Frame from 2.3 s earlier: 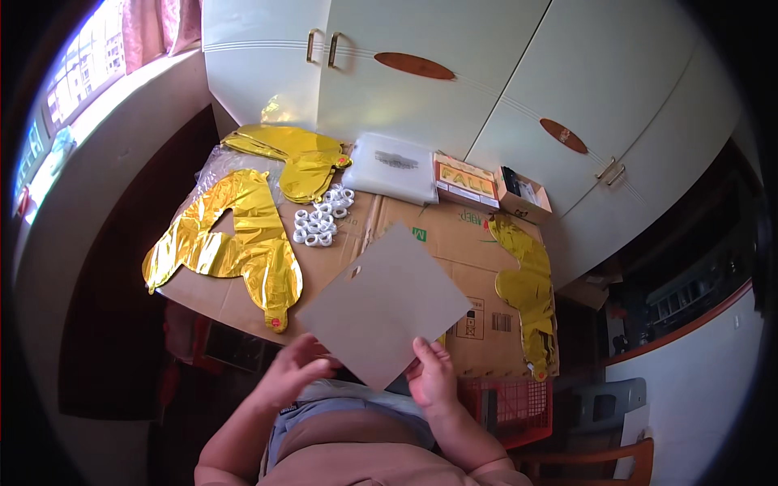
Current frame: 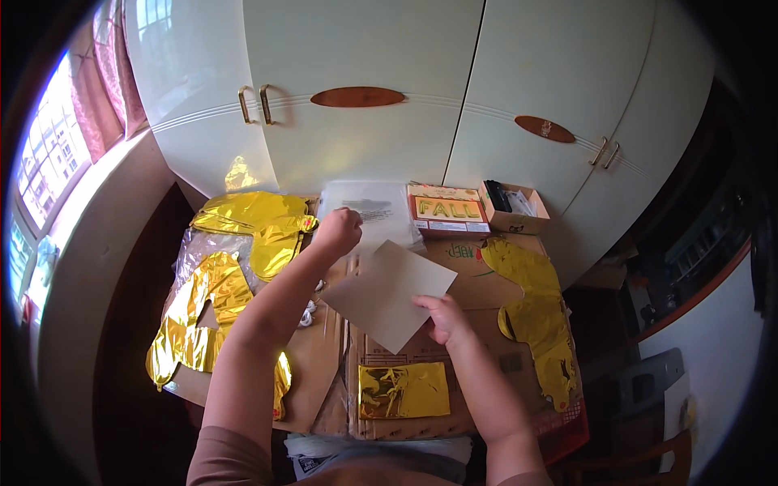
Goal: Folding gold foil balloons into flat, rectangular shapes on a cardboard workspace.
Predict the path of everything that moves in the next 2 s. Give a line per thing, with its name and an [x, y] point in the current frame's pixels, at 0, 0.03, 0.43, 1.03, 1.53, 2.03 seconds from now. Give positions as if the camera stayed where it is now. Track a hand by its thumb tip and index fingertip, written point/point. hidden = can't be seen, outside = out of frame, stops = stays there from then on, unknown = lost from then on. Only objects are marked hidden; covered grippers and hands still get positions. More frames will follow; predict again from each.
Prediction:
square grey cardboard sheet: [389, 295] [390, 293] [432, 330] [446, 378] [436, 358] [424, 354]
clear plastic bag with printed text: [367, 216] [369, 216] [400, 274] [422, 320] [406, 320] [394, 308]
left hand: [359, 224]/[361, 223] [359, 223]/[361, 222] [384, 293]/[386, 289] [406, 341]/[402, 338] [398, 334]/[396, 333] [402, 323]/[399, 321]
right hand: [415, 297]/[412, 288] [415, 296]/[411, 287] [456, 335]/[451, 320] [462, 399]/[456, 393] [449, 380]/[439, 375] [437, 370]/[429, 368]

